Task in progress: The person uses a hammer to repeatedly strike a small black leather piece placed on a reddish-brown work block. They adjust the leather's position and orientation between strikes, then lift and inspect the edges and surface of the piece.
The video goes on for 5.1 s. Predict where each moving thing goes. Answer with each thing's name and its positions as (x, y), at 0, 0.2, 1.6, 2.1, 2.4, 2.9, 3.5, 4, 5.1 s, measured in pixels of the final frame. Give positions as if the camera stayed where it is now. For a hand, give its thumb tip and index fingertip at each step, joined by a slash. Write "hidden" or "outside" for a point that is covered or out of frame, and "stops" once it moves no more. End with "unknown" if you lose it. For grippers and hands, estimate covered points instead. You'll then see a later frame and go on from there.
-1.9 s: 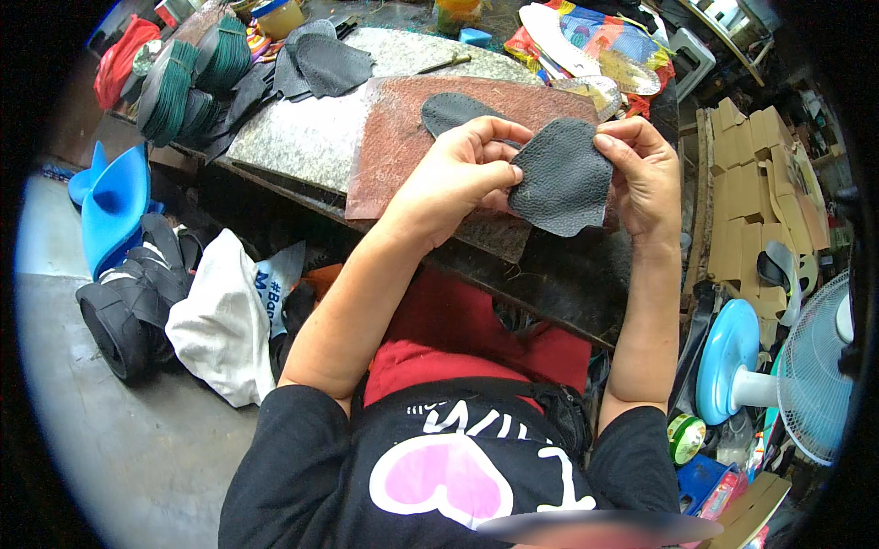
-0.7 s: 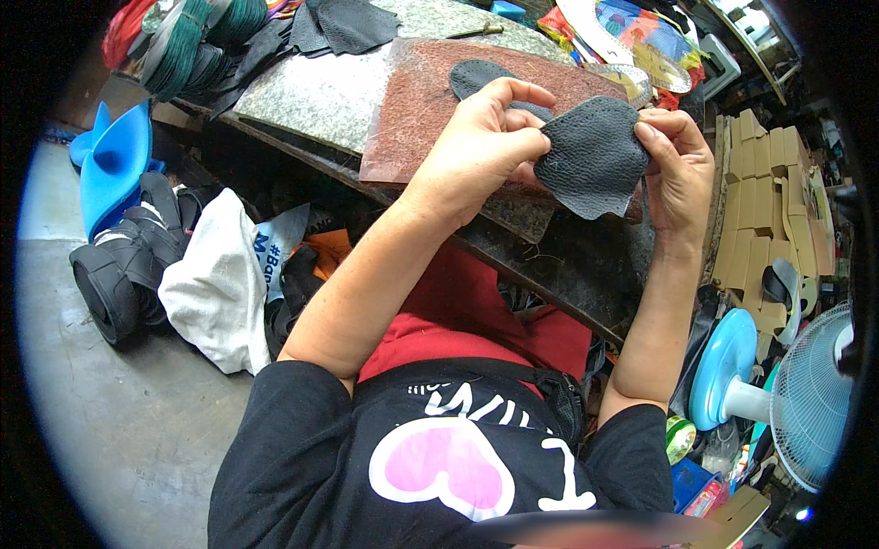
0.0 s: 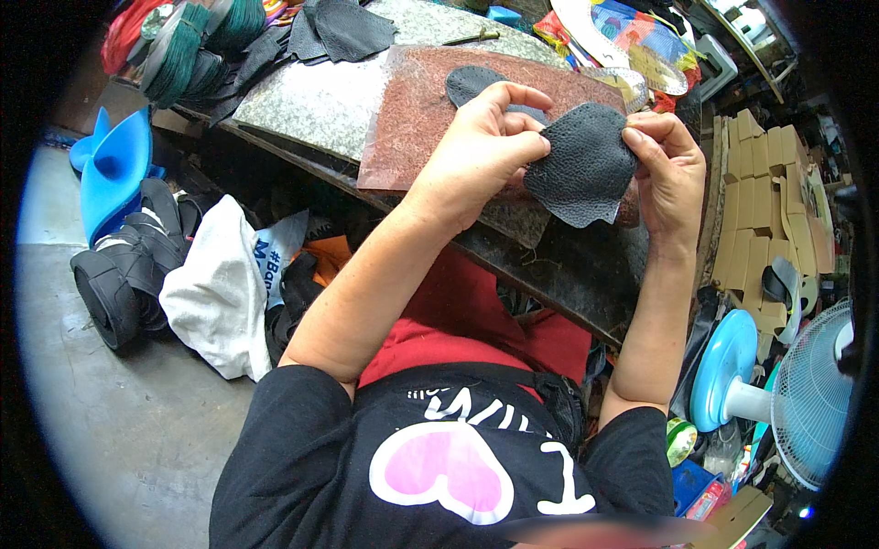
black leather piece: (582, 165) (582, 164) (570, 176) (566, 180) (565, 182) (564, 191) (565, 195) (573, 201) (568, 188)
left hand: (549, 142)/(547, 108) (552, 141)/(547, 107) (554, 135)/(552, 103) (551, 138)/(553, 105) (554, 138)/(555, 107) (562, 140)/(560, 105) (561, 148)/(556, 110) (563, 156)/(561, 114) (554, 142)/(548, 105)
right hand: (629, 133)/(632, 127) (629, 133)/(631, 129) (608, 138)/(611, 129) (602, 142)/(605, 132) (598, 145)/(602, 134) (593, 150)/(597, 141) (591, 152)/(593, 142) (592, 152)/(595, 142) (597, 150)/(601, 142)

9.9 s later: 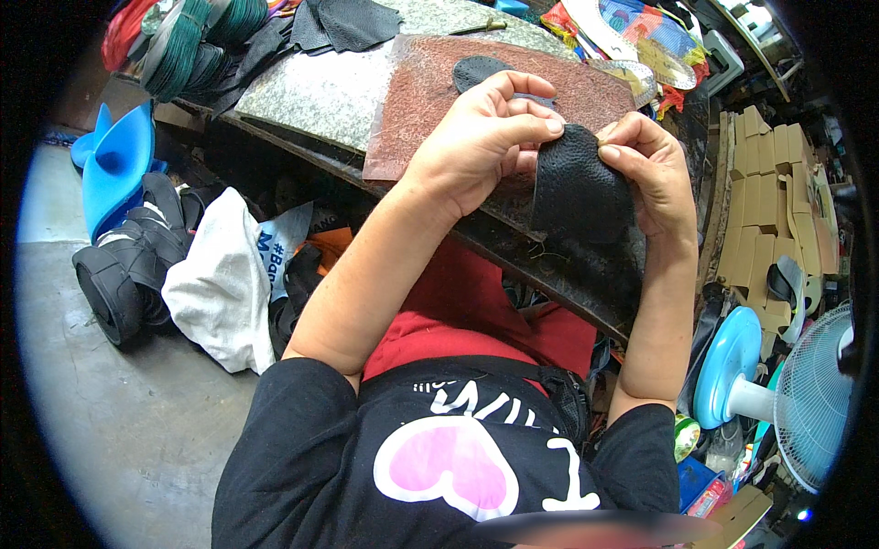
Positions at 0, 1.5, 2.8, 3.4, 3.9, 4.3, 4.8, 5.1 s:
black leather piece: (581, 185) (581, 182) (578, 183) (573, 179) (571, 211) (533, 245) (526, 226) (523, 221)
wooden-handled hammer: hidden hidden hidden hidden hidden (684, 206) (669, 182) (702, 193)
reddish-brown work mat: (488, 111) (488, 111) (488, 111) (488, 111) (510, 120) (505, 100) (506, 89) (506, 89)
left hand: (556, 120)/(552, 89) (569, 123)/(556, 90) (570, 135)/(560, 95) (561, 128)/(549, 90) (561, 163)/(560, 113) (533, 198)/(544, 155) (521, 183)/(523, 175) (512, 202)/(505, 183)
right hand: (601, 149)/(607, 141) (591, 135)/(594, 127) (595, 138)/(595, 127) (593, 133)/(592, 126) (608, 135)/(616, 118) (585, 169)/(589, 133) (668, 214)/(691, 195) (700, 229)/(709, 196)

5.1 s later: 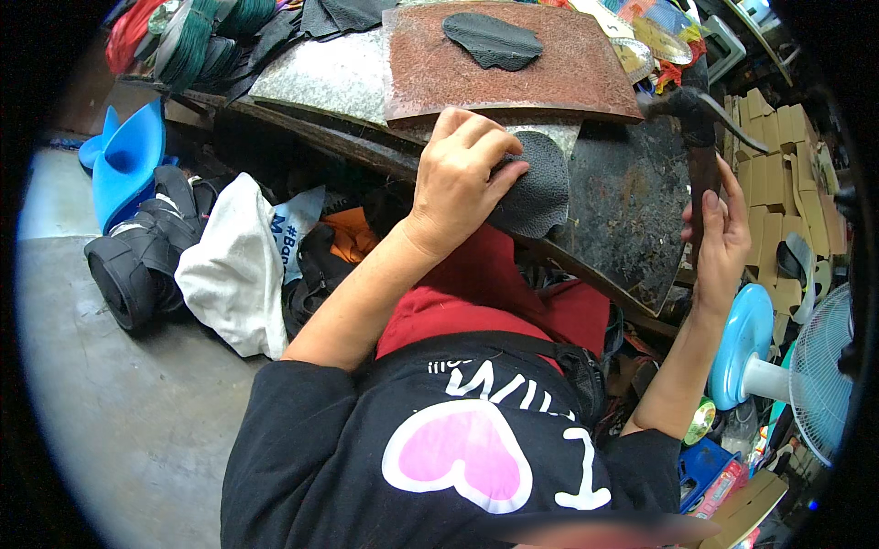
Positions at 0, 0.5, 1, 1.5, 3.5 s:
wooden-handled hammer: (702, 154) (626, 143) (597, 159) (619, 149) (687, 228)
left hand: (519, 168)/(511, 148) (517, 165)/(495, 134) stops
right hand: (704, 192)/(710, 160) (631, 184)/(636, 141) (623, 193)/(626, 149) (630, 194)/(635, 151) (599, 175)/(602, 163)

